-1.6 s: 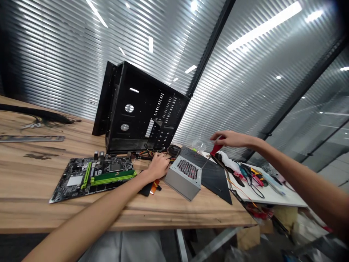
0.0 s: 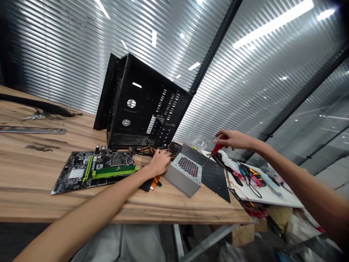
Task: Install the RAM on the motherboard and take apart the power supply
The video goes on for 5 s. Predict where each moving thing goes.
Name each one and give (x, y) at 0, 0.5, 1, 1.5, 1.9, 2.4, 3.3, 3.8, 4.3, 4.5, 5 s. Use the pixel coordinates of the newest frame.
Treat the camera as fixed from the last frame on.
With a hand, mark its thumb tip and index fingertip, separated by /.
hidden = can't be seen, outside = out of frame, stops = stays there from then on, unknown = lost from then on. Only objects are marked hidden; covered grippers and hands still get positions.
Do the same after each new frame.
red-handled screwdriver: (216, 148) (217, 148) (217, 149) (216, 147) (221, 142) (256, 182) (260, 202) (253, 198) (251, 197) stops
left hand: (169, 163)/(170, 161) (169, 163)/(170, 162) (169, 163)/(170, 162) (169, 162)/(170, 162) (171, 159)/(170, 159) (197, 159)/(196, 160) (204, 165)/(197, 164) (201, 163)/(196, 163) (203, 164)/(200, 164) (203, 164)/(200, 164) (207, 156)/(199, 158)
right hand: (214, 140)/(216, 139) (214, 140)/(216, 139) (216, 141)/(220, 143) (215, 140)/(216, 137) (223, 133)/(224, 133) (268, 192)/(262, 194) (255, 207)/(255, 207) (248, 200)/(248, 200) unknown

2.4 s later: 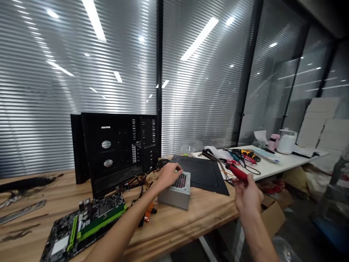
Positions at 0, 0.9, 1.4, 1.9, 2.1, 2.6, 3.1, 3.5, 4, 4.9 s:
red-handled screwdriver: (233, 170) (246, 185) (236, 184) (234, 185) (234, 185) (233, 185) (231, 187) (224, 185) (215, 189) (222, 195)
left hand: (182, 170)/(182, 171) (192, 172)/(187, 173) (189, 171)/(186, 172) (191, 171)/(189, 172) (191, 172)/(189, 173) (190, 163)/(186, 166) (159, 178)/(159, 178) (157, 188)/(161, 188) (159, 181)/(162, 181) (170, 190)/(168, 173)
right hand: (247, 173)/(246, 177) (251, 190)/(251, 190) (243, 186)/(243, 187) unknown

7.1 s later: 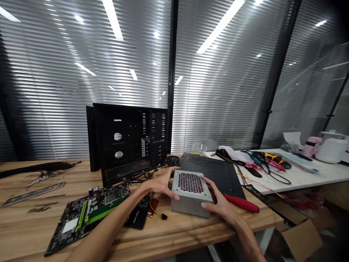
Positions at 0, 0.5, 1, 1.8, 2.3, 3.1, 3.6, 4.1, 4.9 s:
grey power supply cover with grille: (191, 188) (192, 190) (191, 180) (163, 192) (162, 189) (199, 149) (203, 166) (208, 161) (208, 161)
black fan with red blades: hidden hidden hidden (198, 188) (198, 188) (198, 188) (198, 188) (198, 188) (190, 186)
left hand: (178, 202)/(181, 167) (191, 205)/(200, 173) (200, 182)/(206, 159) (172, 236)/(178, 181) (163, 210)/(173, 170) (209, 162)/(202, 142) (213, 168)/(201, 154) (210, 158)/(206, 156) (194, 162)/(188, 159)
right hand: (203, 203)/(201, 177) (212, 191)/(208, 174) (221, 185)/(215, 174) (224, 181)/(215, 180) (222, 182)/(214, 183) (237, 182)/(232, 184) (236, 182)/(231, 184) (215, 190)/(215, 186) (199, 191)/(202, 189)

